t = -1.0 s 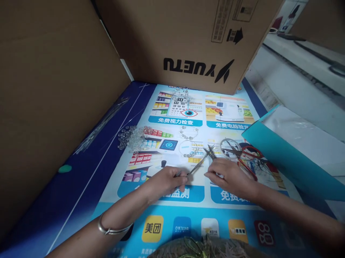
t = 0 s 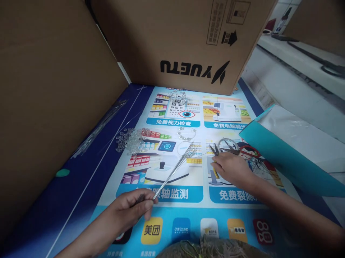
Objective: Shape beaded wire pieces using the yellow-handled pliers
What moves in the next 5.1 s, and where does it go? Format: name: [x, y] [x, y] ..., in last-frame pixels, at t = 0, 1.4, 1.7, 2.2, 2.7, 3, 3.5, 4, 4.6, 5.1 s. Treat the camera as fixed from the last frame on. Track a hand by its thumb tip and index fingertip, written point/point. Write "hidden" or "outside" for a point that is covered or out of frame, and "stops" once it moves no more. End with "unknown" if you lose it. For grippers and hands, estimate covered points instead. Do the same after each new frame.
bundle of straight silver wires: [171, 173] [196, 164] [196, 165] [201, 151] [191, 153] [192, 157] [198, 166] [202, 161] [199, 156] [200, 163]
left hand: [154, 199]/[154, 203] [185, 162]/[191, 163] [185, 163]/[192, 163] [186, 161]/[194, 157] [195, 168]/[205, 164] [195, 169]/[202, 172] [196, 172]/[199, 176] [198, 174]/[204, 163] [194, 174]/[193, 176] [193, 172]/[192, 177]
right hand: [213, 163]/[213, 163] [192, 172]/[191, 176] [192, 173]/[190, 175] [191, 172]/[194, 177] [192, 172]/[191, 175] [191, 173]/[190, 173] [201, 170]/[197, 164] [191, 174]/[191, 179] [191, 171]/[193, 173] [191, 172]/[190, 172]

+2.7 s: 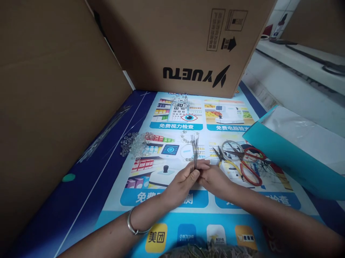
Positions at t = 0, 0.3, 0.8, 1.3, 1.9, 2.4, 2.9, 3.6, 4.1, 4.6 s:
bundle of straight silver wires: [195, 156] [196, 160] [203, 169] [207, 164] [203, 158] [204, 166] [206, 163] [209, 160] [213, 156] [206, 165]
left hand: [200, 171]/[210, 166] [200, 172]/[207, 175] [200, 175]/[204, 179] [204, 178]/[209, 166] [198, 177]/[198, 179] [198, 175]/[197, 181] [199, 175]/[196, 183] [198, 177]/[199, 181] [200, 179]/[203, 185] [200, 178]/[200, 184]
right hand: [197, 175]/[195, 179] [196, 177]/[194, 177] [207, 173]/[201, 167] [196, 178]/[196, 182] [196, 174]/[197, 176] [196, 175]/[195, 175] [199, 175]/[198, 178] [200, 174]/[197, 177] [202, 173]/[199, 175] [199, 179]/[196, 178]

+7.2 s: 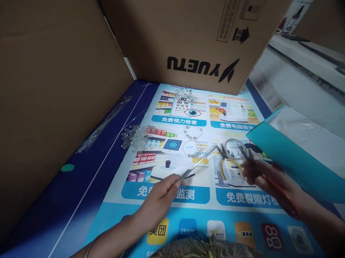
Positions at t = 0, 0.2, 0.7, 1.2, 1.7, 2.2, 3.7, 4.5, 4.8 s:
bundle of straight silver wires: [193, 168] [193, 165] [195, 173] [196, 174] [199, 175] [197, 183] [193, 183] stops
red-handled scissors: [265, 179] [241, 200] [221, 199] [218, 196] [221, 197] [220, 202] [215, 191] [217, 194] [216, 194]
left hand: [182, 182]/[185, 188] [181, 182]/[185, 188] [185, 186]/[185, 197] [187, 187]/[190, 198] [190, 190]/[193, 201] [191, 198]/[192, 209] [189, 196]/[189, 204] [188, 199]/[188, 207] [188, 201]/[188, 208]
right hand: [255, 180]/[245, 164] [232, 205]/[223, 179] [207, 201]/[211, 196] [205, 201]/[208, 194] [206, 201]/[208, 198] [208, 192]/[205, 204] [200, 197]/[218, 208] [207, 201]/[204, 204] [206, 200]/[202, 204]

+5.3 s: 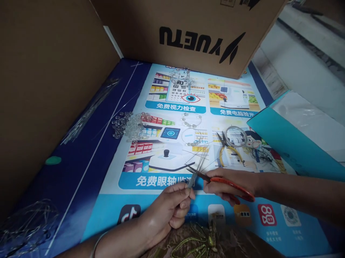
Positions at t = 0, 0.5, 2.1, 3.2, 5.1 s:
bundle of straight silver wires: [195, 176] [194, 179] [195, 183] [194, 185] [219, 187]
red-handled scissors: [221, 182] [221, 183] hidden [223, 185] [247, 145]
left hand: [193, 190]/[191, 196] [192, 192]/[192, 199] [194, 194]/[193, 202] [194, 194]/[193, 201] [216, 194]/[222, 206]

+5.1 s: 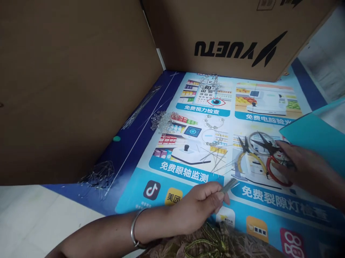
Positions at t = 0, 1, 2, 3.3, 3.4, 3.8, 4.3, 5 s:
bundle of straight silver wires: [229, 187] [243, 166] [236, 173] [237, 173] [237, 173] [236, 173] [248, 168] [251, 177]
tangle of bent wire pieces: [98, 178] [98, 178] hidden [130, 143] [128, 143] [122, 139] [135, 140] [135, 140]
left hand: [224, 192]/[229, 206] [240, 176]/[244, 184] unknown
right hand: [276, 164]/[279, 144] [242, 167]/[240, 181] [235, 169]/[230, 172] unknown

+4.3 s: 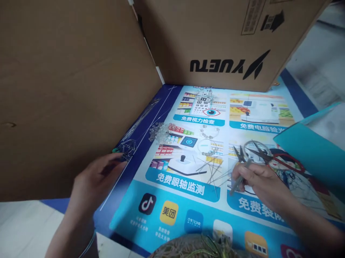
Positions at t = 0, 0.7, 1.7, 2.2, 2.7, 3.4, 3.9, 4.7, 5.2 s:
bundle of straight silver wires: [240, 178] [245, 187] [244, 181] [244, 181] [245, 182] [243, 182] [244, 183] [248, 179] [249, 181]
cluster of beaded wire pieces: [204, 98] [204, 98] [204, 98] [204, 98] [204, 98] [205, 97] [187, 117] [120, 187] [120, 187]
left hand: [124, 165]/[122, 156] [203, 176]/[208, 171] [219, 176]/[219, 164] [159, 154]/[161, 148] unknown
right hand: [240, 169]/[235, 178] [235, 175]/[239, 186] [235, 170]/[236, 179] [235, 170]/[237, 180] [236, 171]/[238, 182] [234, 171]/[239, 183] [235, 171]/[238, 183] [236, 168]/[241, 179] [236, 168]/[239, 177]

